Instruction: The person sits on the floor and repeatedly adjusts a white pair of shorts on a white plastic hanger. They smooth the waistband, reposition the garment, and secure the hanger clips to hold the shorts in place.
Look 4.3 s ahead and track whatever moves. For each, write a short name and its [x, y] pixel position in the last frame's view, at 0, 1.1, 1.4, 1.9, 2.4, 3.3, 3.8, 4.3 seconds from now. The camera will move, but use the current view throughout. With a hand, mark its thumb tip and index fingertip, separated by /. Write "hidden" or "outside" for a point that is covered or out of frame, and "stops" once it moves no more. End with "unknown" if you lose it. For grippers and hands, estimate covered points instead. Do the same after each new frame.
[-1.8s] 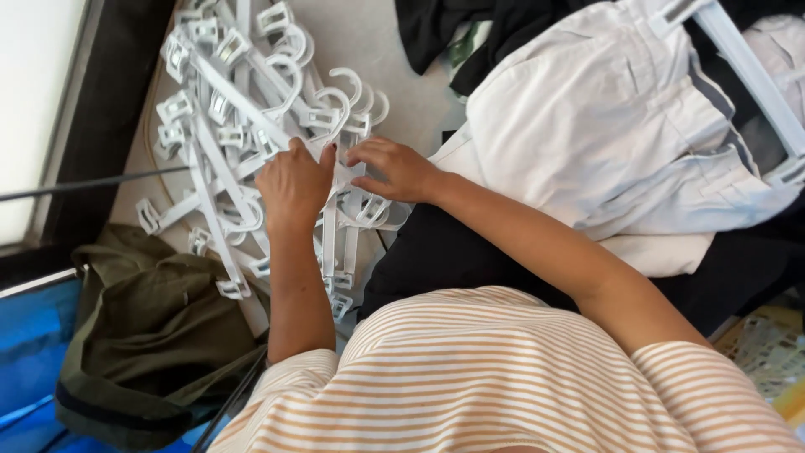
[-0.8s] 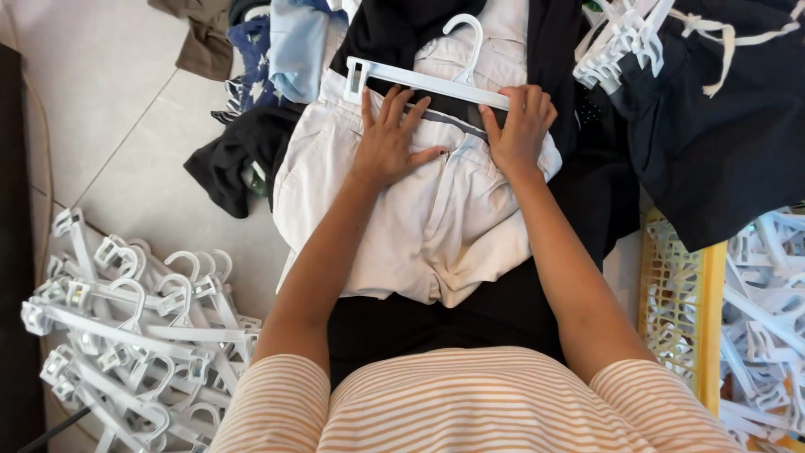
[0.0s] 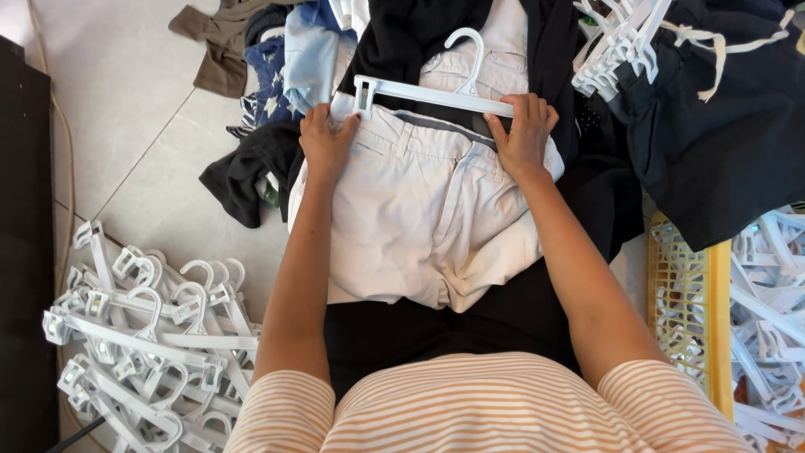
white shorts: [421, 208] [425, 188] [427, 198] [427, 198] [422, 204] [432, 204] [420, 200] [422, 199]
white plastic clip hanger: [447, 98] [440, 83] [439, 78] [425, 64] [429, 71] [437, 86] [435, 67] [443, 73]
left hand: [358, 118]/[334, 115] [307, 15]/[306, 11] [423, 117]/[416, 82] [395, 102]/[373, 82] [426, 97]/[412, 72] [555, 120]/[532, 107] [540, 78]/[530, 81] [553, 75]/[544, 79]

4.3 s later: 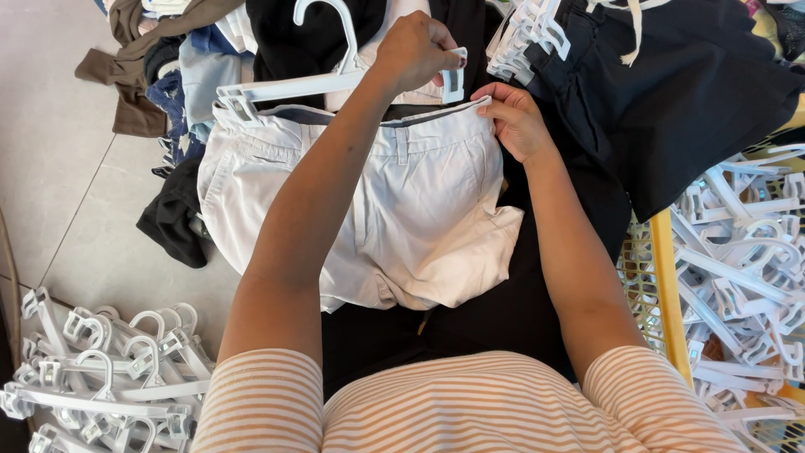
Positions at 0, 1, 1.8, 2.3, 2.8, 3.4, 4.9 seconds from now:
white plastic clip hanger: [342, 81] [341, 96] [345, 98] [346, 99] [345, 99] [347, 99] [356, 101]
left hand: [462, 62]/[453, 67] [462, 61]/[453, 69] [462, 67]/[455, 74] [461, 72]/[454, 78] [461, 71]/[453, 76] [462, 70]/[455, 76] [468, 82]/[461, 89]
right hand: [477, 110]/[473, 100] [464, 122]/[460, 114] [455, 124]/[454, 117] [454, 122]/[452, 113] [457, 122]/[464, 118] [460, 124]/[466, 120] [459, 128]/[468, 112]

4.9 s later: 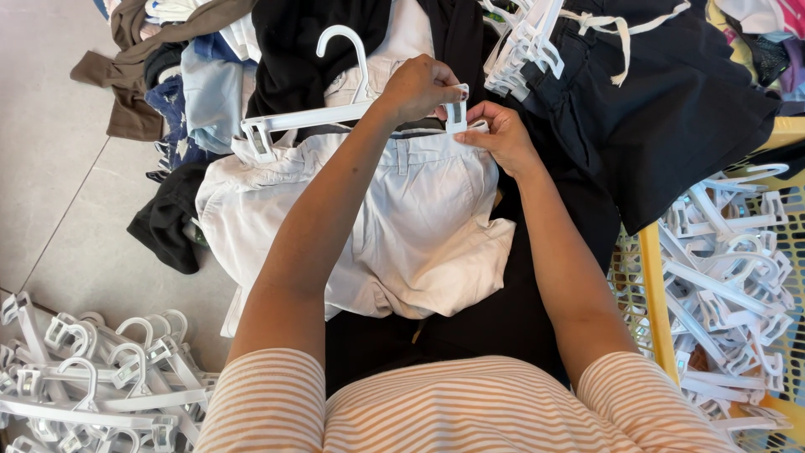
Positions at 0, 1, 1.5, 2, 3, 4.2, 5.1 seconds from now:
white shorts: [371, 226] [359, 223] [359, 221] [362, 224] [355, 222] stops
white plastic clip hanger: [355, 111] [363, 97] [359, 94] [359, 100] [356, 101] [351, 92] [347, 93]
left hand: [464, 96]/[458, 102] [458, 136]/[445, 132] [456, 140]/[447, 133] [453, 143]/[448, 134] [454, 141]/[440, 142] [439, 126]/[444, 137] [444, 129]/[452, 139]
right hand: [455, 140]/[464, 124] [456, 119]/[461, 118] [459, 86]/[451, 97] [456, 142]/[457, 132] [454, 94]/[439, 113] [451, 79]/[432, 104] [454, 83]/[438, 105]

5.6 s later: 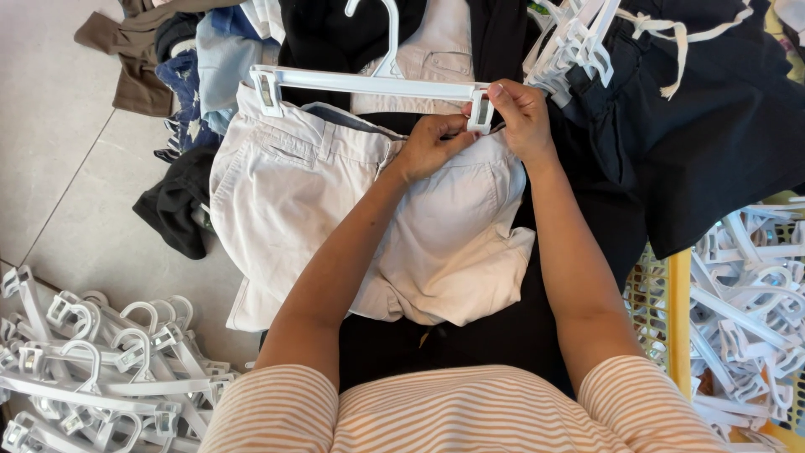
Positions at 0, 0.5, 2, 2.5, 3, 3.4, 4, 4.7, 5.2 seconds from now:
white plastic clip hanger: [374, 86] [374, 81] [381, 83] [382, 83] [379, 86] [379, 87] [379, 82] [359, 75] [362, 85]
left hand: [478, 133]/[465, 148] [470, 147]/[469, 109] [474, 140]/[471, 108] [473, 138]/[475, 118] [474, 134]/[469, 144] [475, 135]/[462, 144] [479, 101]/[479, 109] [447, 113]/[421, 115] unknown
right hand: [492, 84]/[473, 108] [491, 82]/[474, 106] [508, 92]/[485, 107] [490, 136]/[491, 130] [487, 134]/[488, 136] [493, 138]/[492, 131] [492, 128]/[494, 129] [491, 122]/[494, 120] [491, 133]/[493, 132]

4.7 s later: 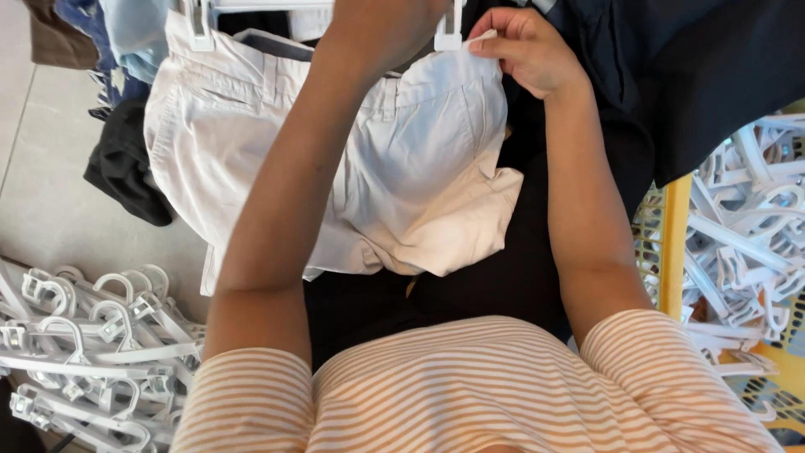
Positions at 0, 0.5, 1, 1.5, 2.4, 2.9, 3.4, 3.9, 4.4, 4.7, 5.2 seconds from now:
white shorts: [346, 164] [351, 168] [361, 171] [357, 178] [358, 189] [355, 190] [354, 193] [348, 181] [338, 166] [343, 163] [391, 214]
white plastic clip hanger: [308, 3] [314, 16] [321, 29] [328, 61] [327, 79] [325, 82] [328, 82] [341, 65] [345, 60] [345, 60] [370, 22]
right hand: [467, 48]/[470, 45] [467, 62]/[469, 60] [472, 53]/[474, 52] [468, 51]/[473, 50] [471, 47]/[473, 47] [469, 44]/[470, 44] [458, 28]/[463, 51] [492, 20]/[488, 42] [432, 126]/[483, 75] [457, 105]/[519, 47] [317, 97]/[317, 34]

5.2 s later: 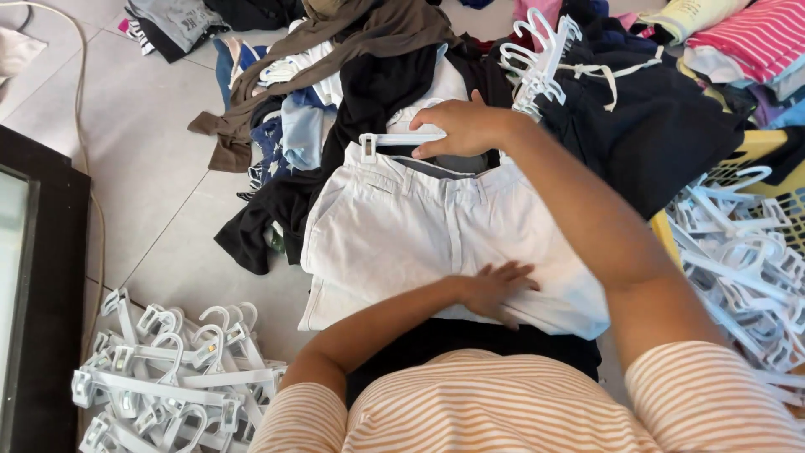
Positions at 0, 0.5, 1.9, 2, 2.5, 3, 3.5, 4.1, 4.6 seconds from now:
white shorts: [447, 245] [458, 260] [464, 257] [463, 253] [462, 256] [461, 250] [461, 253] stops
white plastic clip hanger: [434, 137] [442, 154] [450, 153] [451, 152] [445, 157] [445, 160] stops
left hand: [518, 330]/[538, 288] [389, 173]/[358, 142] [392, 161]/[394, 158] [381, 161]/[383, 159] [370, 168]/[369, 166] [372, 166]/[371, 164] [366, 165]/[364, 164] [360, 174]/[363, 179] [359, 173]/[363, 177]
right hand: [415, 156]/[414, 133] [449, 181]/[451, 158] [376, 153]/[392, 159] [377, 149]/[393, 158] [361, 154]/[383, 169] [367, 151]/[385, 170] stops

